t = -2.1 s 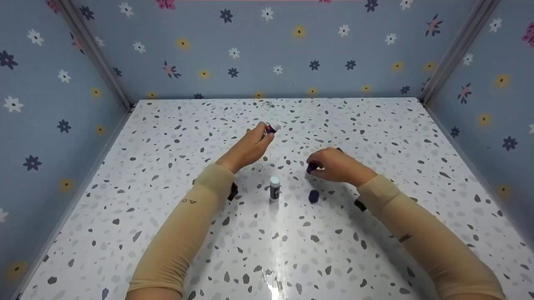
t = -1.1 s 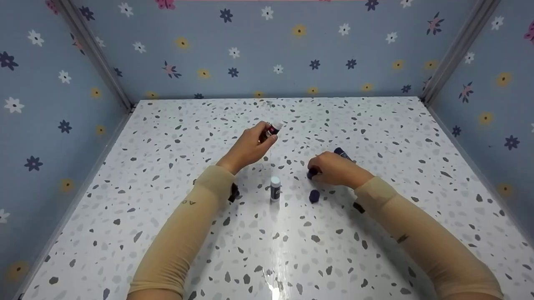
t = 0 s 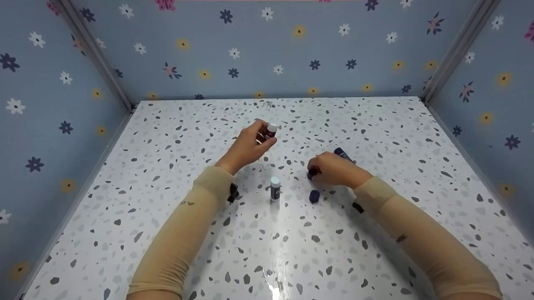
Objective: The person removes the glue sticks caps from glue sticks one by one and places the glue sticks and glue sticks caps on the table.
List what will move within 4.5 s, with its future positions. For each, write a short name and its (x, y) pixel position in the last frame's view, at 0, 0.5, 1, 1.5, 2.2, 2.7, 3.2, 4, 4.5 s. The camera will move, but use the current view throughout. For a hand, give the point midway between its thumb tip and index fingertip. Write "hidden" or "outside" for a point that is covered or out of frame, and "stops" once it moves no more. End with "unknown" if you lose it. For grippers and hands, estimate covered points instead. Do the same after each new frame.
glue stick with dark label: (270, 133) (273, 141) (275, 151) (274, 158) (273, 161) stops
left hand: (269, 132) (271, 140) (272, 150) (270, 157) (270, 160) (270, 161) (268, 161) (261, 155) (258, 146)
right hand: (307, 174) (307, 174) (307, 174) (307, 174) (307, 174) (306, 171) (306, 169) (314, 153) (323, 145)

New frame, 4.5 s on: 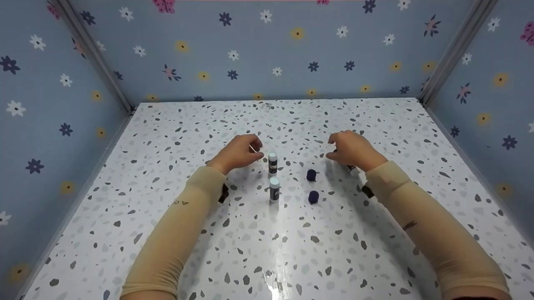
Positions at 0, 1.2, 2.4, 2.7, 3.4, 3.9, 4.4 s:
glue stick with dark label: (350, 167) (349, 166) (338, 146) (334, 141) (321, 139) (311, 137) (303, 137)
dark purple glue stick cap: hidden (335, 153) (332, 139) (329, 129) (325, 121) (322, 120) (318, 123)
left hand: (257, 148) (258, 140) (255, 132) (255, 130) (261, 125) (270, 125) (278, 127)
right hand: (322, 146) (334, 152) (326, 138) (321, 125) (316, 118) (313, 118) (308, 120)

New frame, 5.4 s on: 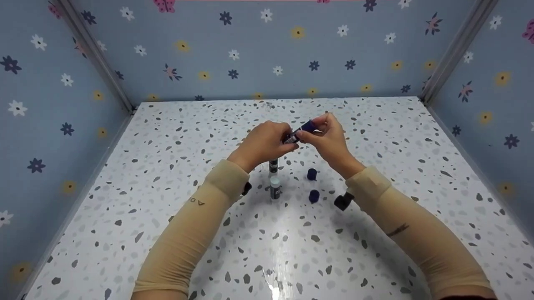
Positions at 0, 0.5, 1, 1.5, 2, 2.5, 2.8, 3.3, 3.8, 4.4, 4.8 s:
glue stick with dark label: (295, 137) (290, 135) (287, 139) (285, 141) (284, 141) (283, 142) (283, 143) stops
dark purple glue stick cap: (309, 127) (305, 130) (303, 138) (301, 142) (297, 143) stops
left hand: (288, 140) (282, 139) (276, 139) (275, 138) (278, 139) (272, 140) (272, 141) (273, 142) (272, 143) stops
right hand: (298, 125) (295, 128) (293, 136) (292, 141) (288, 141) stops

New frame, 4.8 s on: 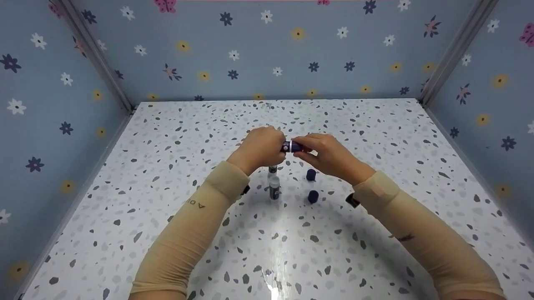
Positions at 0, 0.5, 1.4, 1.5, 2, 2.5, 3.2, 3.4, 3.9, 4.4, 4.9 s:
glue stick with dark label: (285, 147) (280, 144) (274, 142) (273, 141) (272, 139) (270, 138) (266, 135) (266, 134) (262, 132) stops
dark purple glue stick cap: (297, 147) (302, 145) (308, 143) (309, 143) (312, 140) (315, 139) (315, 139) (314, 139) (313, 140) (312, 143) (312, 147)
left hand: (273, 148) (268, 146) (262, 143) (262, 143) (260, 141) (260, 140) (257, 138) (256, 137) (254, 134) (257, 134) (258, 132)
right hand: (287, 146) (292, 144) (299, 142) (299, 141) (304, 138) (306, 138) (306, 139) (306, 139) (305, 137) (304, 140) (304, 145)

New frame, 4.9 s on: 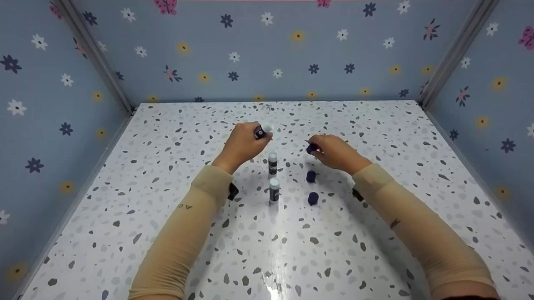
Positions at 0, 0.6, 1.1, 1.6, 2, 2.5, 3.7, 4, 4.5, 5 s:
glue stick with dark label: (260, 133) (260, 130) (259, 128) (259, 126) (259, 124) (260, 122) (264, 122) (265, 127) (268, 136) (270, 141)
left hand: (258, 134) (261, 131) (260, 127) (259, 123) (259, 122) (259, 118) (264, 121) (264, 125) (266, 134) (268, 140)

